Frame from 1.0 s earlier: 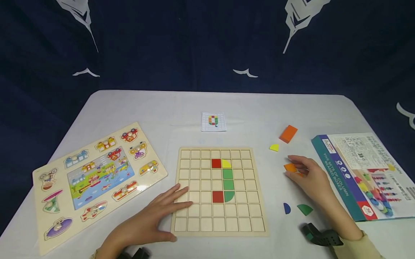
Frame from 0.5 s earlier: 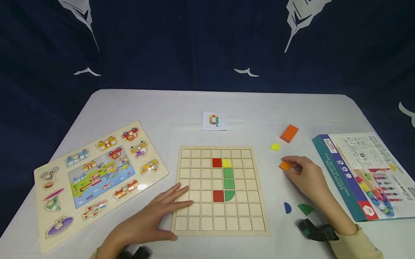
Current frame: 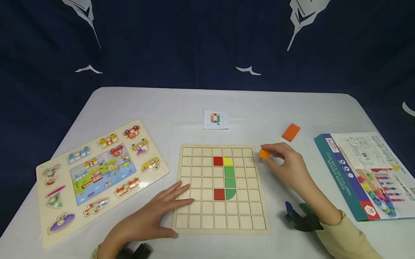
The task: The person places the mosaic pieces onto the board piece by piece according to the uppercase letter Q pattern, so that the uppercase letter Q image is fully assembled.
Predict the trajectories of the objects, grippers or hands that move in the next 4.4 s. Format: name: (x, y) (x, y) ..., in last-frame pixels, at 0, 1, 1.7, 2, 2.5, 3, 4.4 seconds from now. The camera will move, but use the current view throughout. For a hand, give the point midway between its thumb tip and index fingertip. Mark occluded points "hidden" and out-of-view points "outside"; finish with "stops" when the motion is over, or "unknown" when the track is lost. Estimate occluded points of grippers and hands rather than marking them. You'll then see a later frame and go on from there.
orange square tile: (265, 154) (208, 181) stops
orange square tile: hidden (302, 177) (302, 177) (302, 177) (302, 177) (301, 177) (227, 155)
right hand: (268, 155) (210, 182) (214, 179) (255, 166) (303, 177) (302, 177) (230, 157)

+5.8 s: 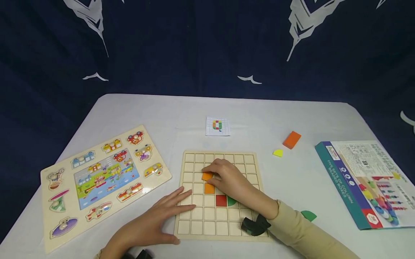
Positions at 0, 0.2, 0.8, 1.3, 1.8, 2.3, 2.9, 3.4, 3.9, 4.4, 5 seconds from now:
green quarter-circle tile: (309, 215) (309, 215) (309, 215) (309, 215) (307, 215) (308, 216) (305, 213) (261, 183) (227, 181) (215, 188) (210, 200)
right hand: (210, 177) (211, 177) (224, 174) (294, 182) (307, 211) (310, 216) (306, 209) (263, 181) (228, 178) (218, 186) (212, 196)

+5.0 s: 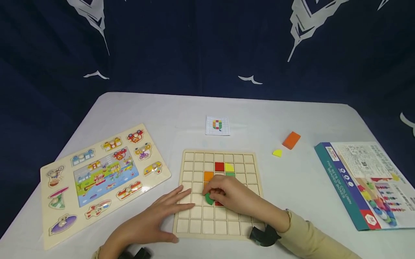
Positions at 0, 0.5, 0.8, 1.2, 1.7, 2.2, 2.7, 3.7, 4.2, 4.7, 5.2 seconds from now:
yellow trapezoid tile: (278, 153) (278, 153) (278, 153) (278, 153) (278, 153) (278, 153) (278, 153) (276, 155) (254, 146) (210, 161) (209, 167)
right hand: (212, 196) (212, 195) (211, 196) (215, 198) (218, 197) (250, 165) (282, 154) (283, 153) (261, 144) (217, 158) (216, 163)

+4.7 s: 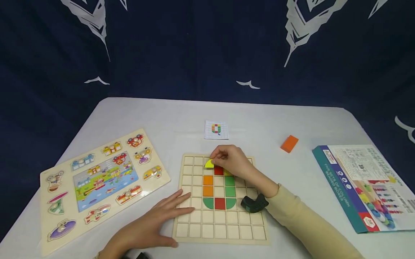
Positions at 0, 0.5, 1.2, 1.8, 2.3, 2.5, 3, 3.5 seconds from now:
blue semicircle tile: (288, 217) (288, 217) (288, 217) (288, 217) (288, 217) (288, 216) (283, 209) (248, 202)
right hand: (217, 161) (215, 166) (215, 167) (269, 169) (292, 211) (290, 216) (286, 211) (251, 205)

